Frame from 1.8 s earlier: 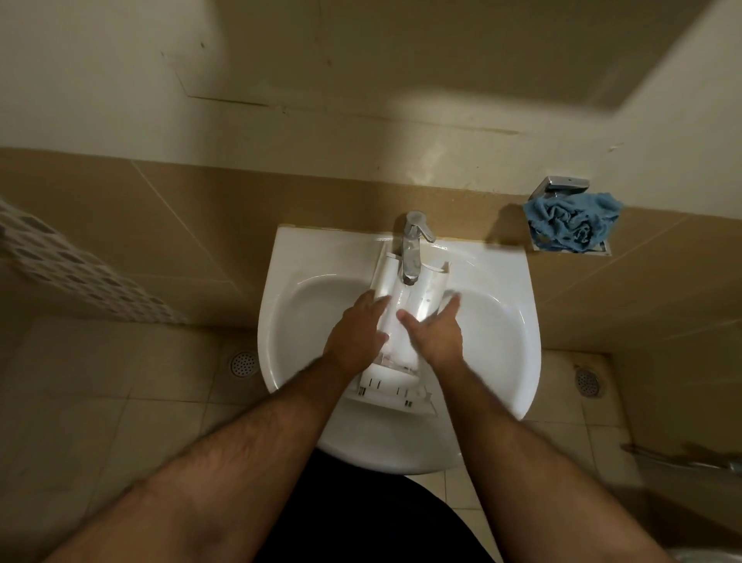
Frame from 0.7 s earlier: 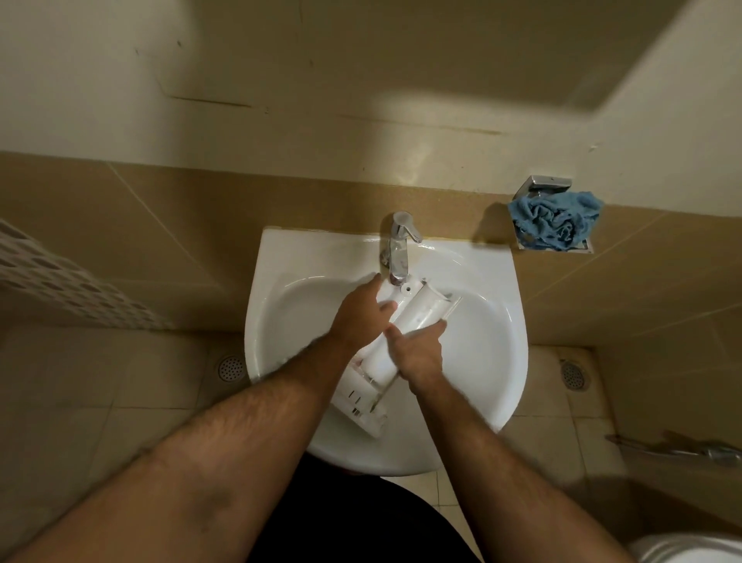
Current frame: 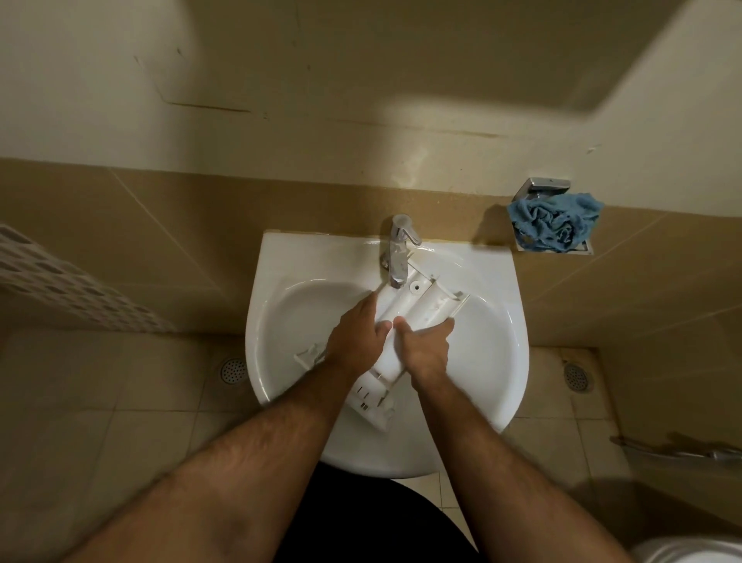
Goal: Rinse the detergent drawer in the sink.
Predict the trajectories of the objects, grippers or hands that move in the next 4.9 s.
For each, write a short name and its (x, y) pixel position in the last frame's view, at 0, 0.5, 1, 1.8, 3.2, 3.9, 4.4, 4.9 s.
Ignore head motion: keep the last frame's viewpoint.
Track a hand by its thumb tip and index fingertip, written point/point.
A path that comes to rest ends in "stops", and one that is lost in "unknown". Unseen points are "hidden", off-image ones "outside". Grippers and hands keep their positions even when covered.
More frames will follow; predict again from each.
white detergent drawer: (391, 340) (404, 323) (414, 324) (427, 338) (462, 357) (429, 360) (370, 338) (416, 337)
left hand: (388, 317)/(372, 293) (386, 337)/(362, 312) (339, 311)/(338, 319) (347, 316)/(349, 318) (392, 290)/(401, 301) (352, 282)/(373, 324) (301, 269)/(347, 327) (330, 301)/(356, 319)
right hand: (396, 316)/(444, 320) (417, 306)/(456, 319) (428, 317)/(484, 320) (560, 277)/(507, 280) (551, 369)/(539, 350) (472, 315)/(454, 313) (398, 362)/(363, 381) (450, 390)/(426, 348)

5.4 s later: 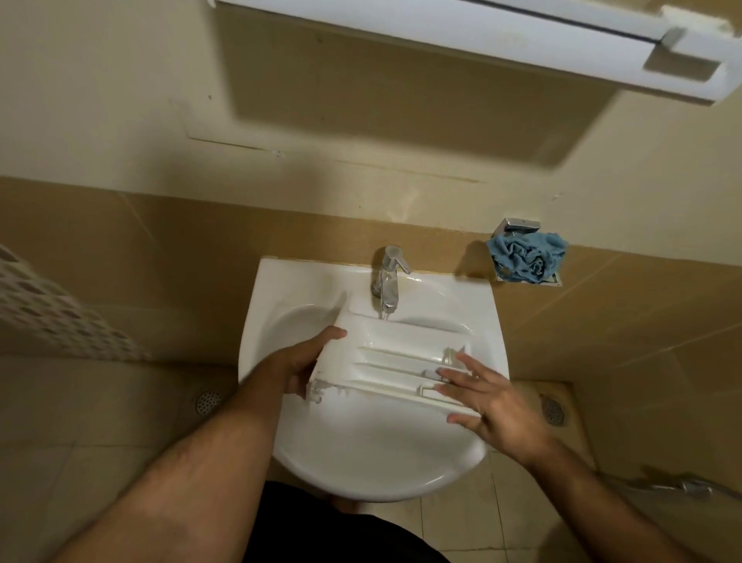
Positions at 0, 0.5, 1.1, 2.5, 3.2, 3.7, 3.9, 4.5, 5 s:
white detergent drawer: (392, 362) (385, 339) (376, 353) (354, 300) (412, 268) (461, 222) (480, 200) (547, 136) (509, 196)
left hand: (348, 333)/(349, 372) (340, 342)/(346, 356) (330, 365)/(321, 349) (253, 333)/(266, 327) (372, 303)/(383, 307) (400, 267)/(411, 274) (407, 256)/(417, 253) (446, 205)/(453, 206) (431, 262)/(440, 265)
right hand: (449, 426)/(437, 390) (459, 351)/(454, 307) (389, 293)/(392, 301) (415, 294)/(399, 276) (484, 277)/(467, 248) (552, 271)/(535, 210) (580, 256)/(572, 187) (638, 221)/(681, 124) (597, 264)/(610, 193)

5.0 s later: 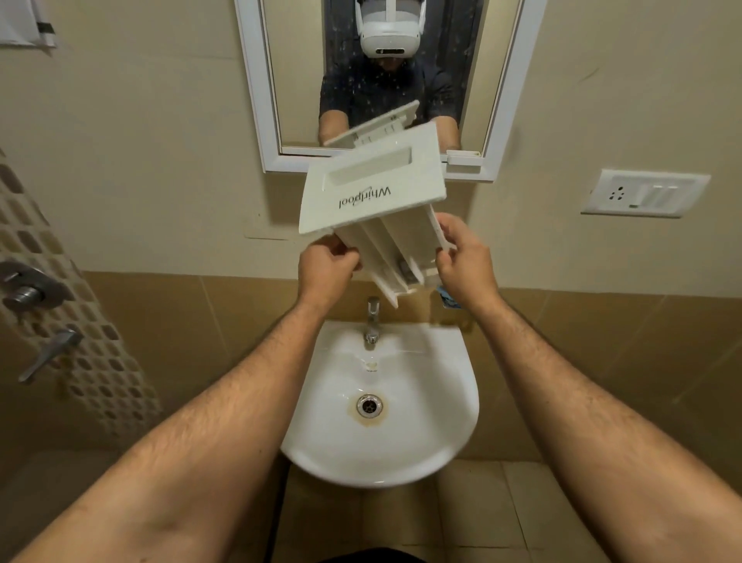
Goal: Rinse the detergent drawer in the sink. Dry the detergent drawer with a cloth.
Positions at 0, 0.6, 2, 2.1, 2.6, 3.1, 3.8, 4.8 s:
white detergent drawer: (384, 223) (381, 262) (371, 296) (367, 307) (352, 322) (339, 323) (343, 340) (95, 557)
blue cloth: (449, 297) (449, 297) (449, 297) (449, 297) (449, 297) (449, 297) (453, 284) outside
left hand: (355, 256)/(360, 258) (353, 292)/(363, 294) (345, 318)/(346, 324) (342, 323)/(342, 331) (349, 316)/(339, 309) (342, 321)/(326, 316) (346, 338)/(324, 338) outside
right hand: (444, 255)/(428, 217) (439, 288)/(420, 256) (425, 309)/(406, 288) (419, 315)/(404, 303) (388, 321)/(376, 307) (426, 288)/(434, 274) (461, 285)/(448, 281) outside

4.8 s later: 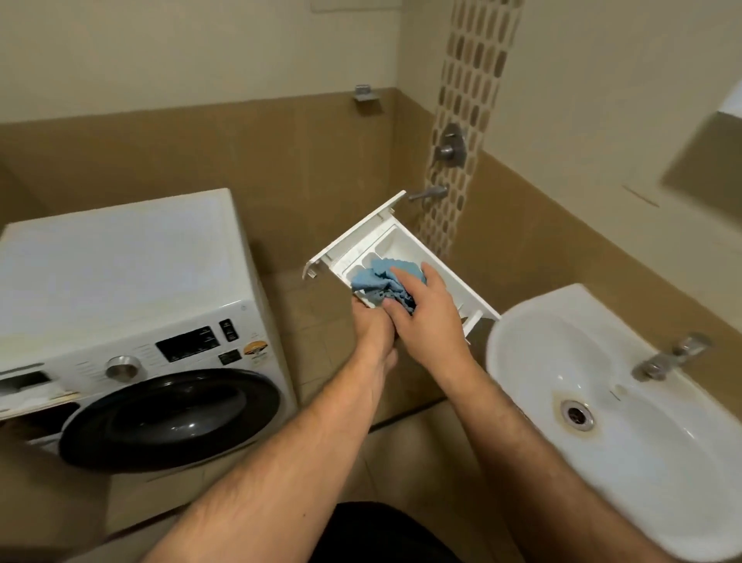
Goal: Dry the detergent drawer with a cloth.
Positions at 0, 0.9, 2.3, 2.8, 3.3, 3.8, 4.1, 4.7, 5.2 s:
white detergent drawer: (397, 269) (36, 210) (12, 181) (39, 188) (22, 193) (2, 192) (12, 196) (4, 193) (14, 194)
blue cloth: (386, 282) (71, 205) outside outside outside outside outside outside outside
left hand: (392, 295)/(389, 280) (53, 219)/(30, 216) outside (17, 167)/(9, 170) (1, 175)/outside outside outside outside outside
right hand: (388, 299)/(393, 266) (102, 214)/(72, 190) outside outside outside outside outside outside (14, 132)/(1, 121)

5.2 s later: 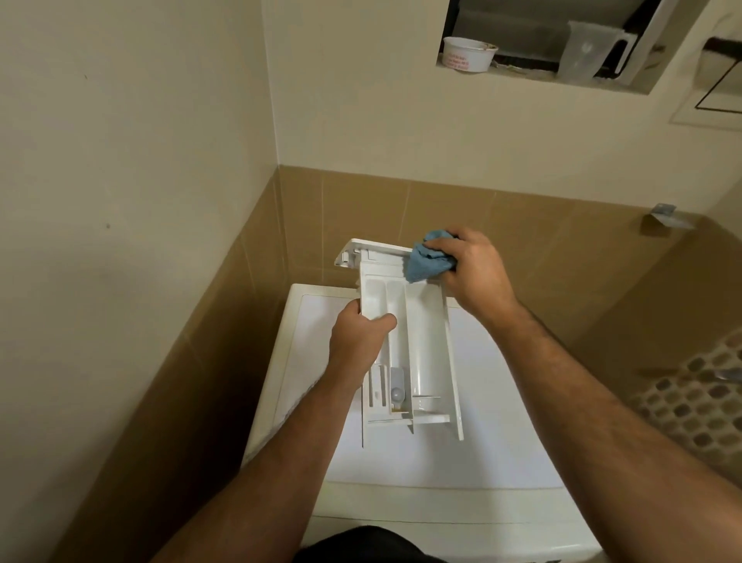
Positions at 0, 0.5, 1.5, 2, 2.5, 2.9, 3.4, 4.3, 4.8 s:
white detergent drawer: (406, 338) (413, 337) (428, 327) (422, 322) (425, 330) (432, 340) (431, 343) (427, 333) (424, 332)
blue cloth: (429, 257) (419, 253) (412, 260) (421, 255) (398, 253) (410, 258) (393, 247) (449, 268) (454, 266)
left hand: (394, 314)/(384, 306) (402, 315)/(397, 308) (418, 289)/(413, 286) (417, 293)/(404, 285) (417, 297)/(408, 293) (423, 305)/(418, 304) (421, 311)/(413, 314) (415, 303)/(405, 296) (414, 305)/(401, 296)
right hand: (438, 264)/(428, 246) (428, 256)/(420, 238) (435, 268)/(427, 241) (441, 263)/(436, 238) (406, 266)/(397, 239) (420, 258)/(419, 243) (414, 252)/(407, 245) (472, 267)/(469, 255) (458, 259)/(453, 257)

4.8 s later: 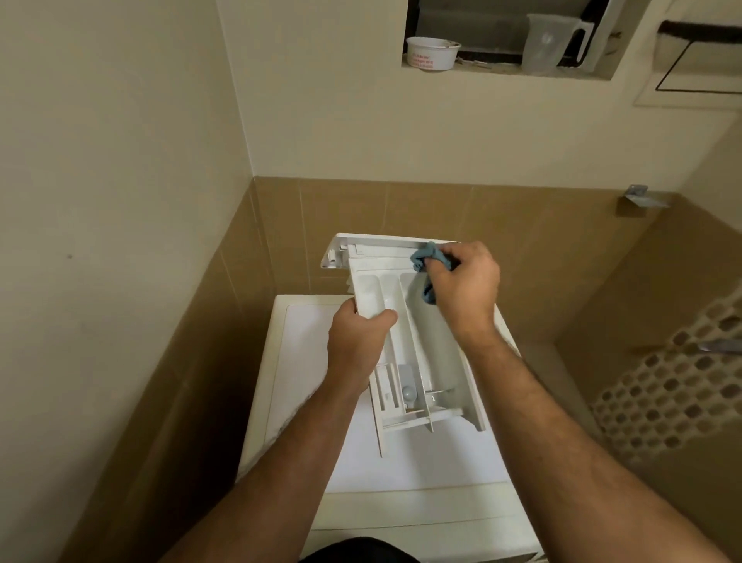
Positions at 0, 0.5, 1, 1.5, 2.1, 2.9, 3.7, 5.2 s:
white detergent drawer: (406, 334) (403, 347) (385, 334) (392, 336) (377, 334) (369, 336) (370, 342) (344, 335)
blue cloth: (430, 266) (362, 273) (427, 270) (423, 274) (414, 312) (419, 351) (438, 315) (374, 378)
left hand: (393, 309)/(381, 301) (386, 314)/(384, 308) (367, 292)/(362, 294) (374, 295)/(365, 297) (364, 302)/(347, 299) (354, 304)/(340, 305) (359, 315)/(344, 311) (324, 312)/(317, 310)
right hand: (433, 259)/(428, 257) (371, 289)/(357, 271) (443, 272)/(433, 253) (424, 266)/(436, 267) (419, 305)/(422, 306) (422, 346)/(426, 345) (433, 310)/(455, 304) (377, 405)/(371, 384)

